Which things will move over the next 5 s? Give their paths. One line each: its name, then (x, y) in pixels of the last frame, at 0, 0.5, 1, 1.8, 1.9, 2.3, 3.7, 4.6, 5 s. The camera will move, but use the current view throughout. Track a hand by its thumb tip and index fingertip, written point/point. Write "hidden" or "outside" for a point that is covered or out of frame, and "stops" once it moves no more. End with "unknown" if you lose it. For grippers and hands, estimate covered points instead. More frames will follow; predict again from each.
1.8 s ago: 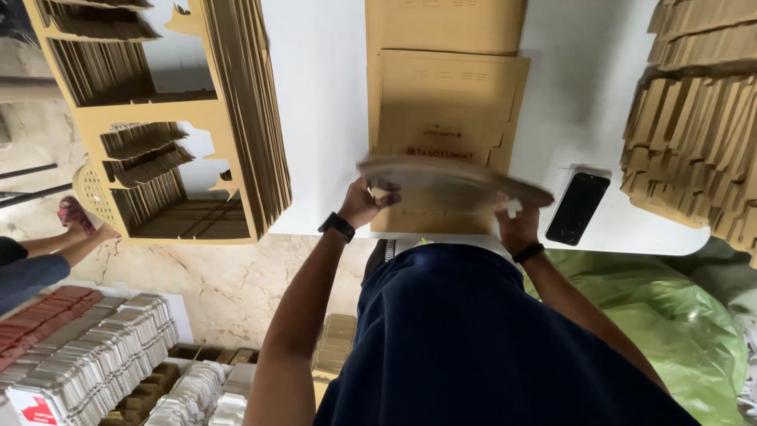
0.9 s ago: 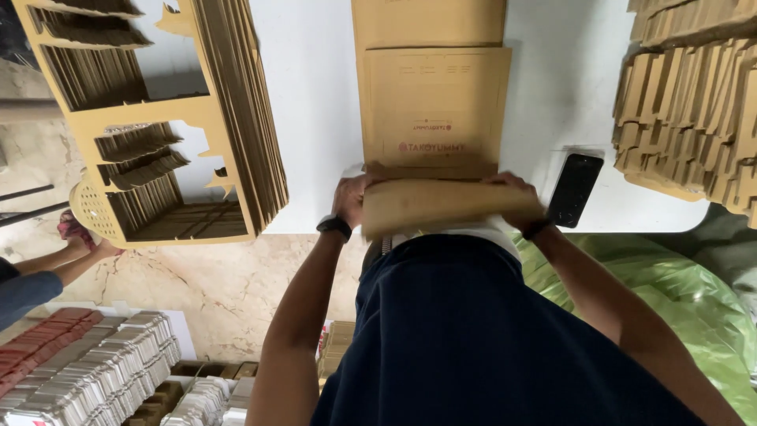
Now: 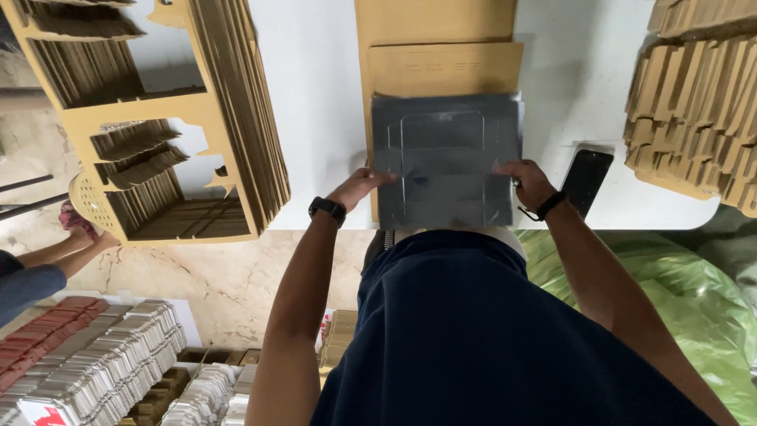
stack of brown die-cut cardboard sheets: (446, 162) (454, 162) (441, 237) (444, 205) (436, 190) (435, 194) (435, 189) stops
left hand: (390, 178)/(376, 184) (394, 192)/(379, 192) (368, 224)/(363, 193) (397, 211)/(387, 178) (396, 199)/(387, 185) (400, 228)/(377, 205) (394, 216)/(382, 218) (402, 206)/(375, 204) (387, 189)/(378, 200)
right hand: (516, 178)/(497, 163) (500, 189)/(509, 177) (511, 247)/(486, 213) (494, 197)/(506, 174) (481, 193)/(493, 184) (472, 233)/(508, 196) (390, 218)/(404, 233) (405, 212)/(409, 220) (377, 182)/(389, 194)

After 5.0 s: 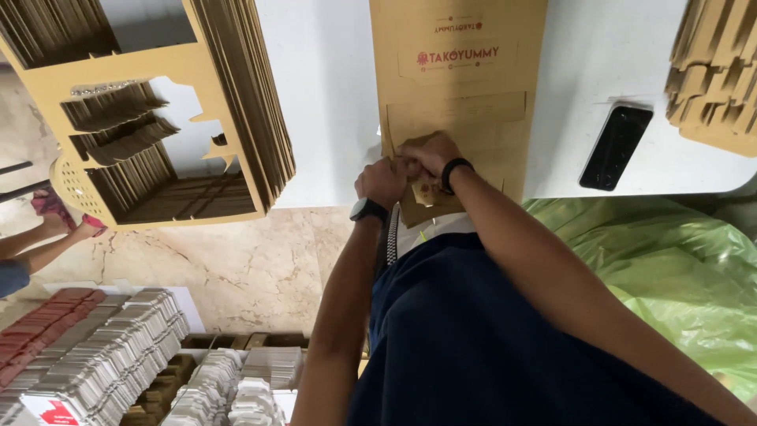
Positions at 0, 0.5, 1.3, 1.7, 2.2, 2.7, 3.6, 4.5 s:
left hand: (404, 162)/(393, 175) (401, 156)/(393, 174) (407, 166)/(396, 179) (416, 171)/(405, 186) (412, 163)/(391, 156) (412, 154)/(400, 154) (410, 193)/(393, 183) (499, 132)/(467, 79)
right hand: (395, 154)/(408, 167) (401, 175)/(418, 187) (415, 172)/(419, 179) (420, 176)/(425, 183) (418, 171)/(418, 178) (425, 160)/(430, 170) (529, 183)/(532, 186) (489, 171)/(489, 181)

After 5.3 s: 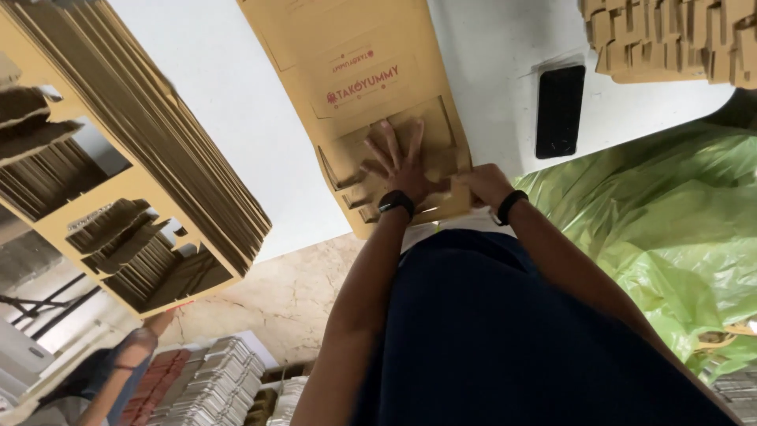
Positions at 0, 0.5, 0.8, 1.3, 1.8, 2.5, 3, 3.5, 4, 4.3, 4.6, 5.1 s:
stack of brown die-cut cardboard sheets: (396, 168) (400, 172) (400, 169) (399, 171) (395, 173) (396, 169) (399, 168) (405, 166) (395, 164) (397, 178) (392, 175) (395, 190)
bunch of brown Takoyummy box blanks: hidden hidden hidden hidden hidden hidden hidden hidden hidden (411, 193) (421, 203) outside
left hand: (453, 188)/(419, 121) (449, 188)/(421, 119) (452, 191)/(422, 120) (450, 177)/(403, 119) (442, 163)/(400, 117) (445, 164)/(401, 115) (442, 164)/(398, 115) (448, 218)/(434, 189) (404, 217)/(398, 209) (403, 205)/(394, 193) (394, 189)/(385, 180) (404, 215)/(408, 198)
right hand: (457, 180)/(463, 181) (450, 172)/(445, 184) (451, 166)/(450, 187) (450, 158)/(466, 163) (448, 156)/(460, 168) (440, 142)/(458, 164) (456, 127)/(457, 149) (467, 121)/(457, 141) (472, 180)/(467, 184) (427, 202)/(430, 199) (444, 206)/(457, 191) outside

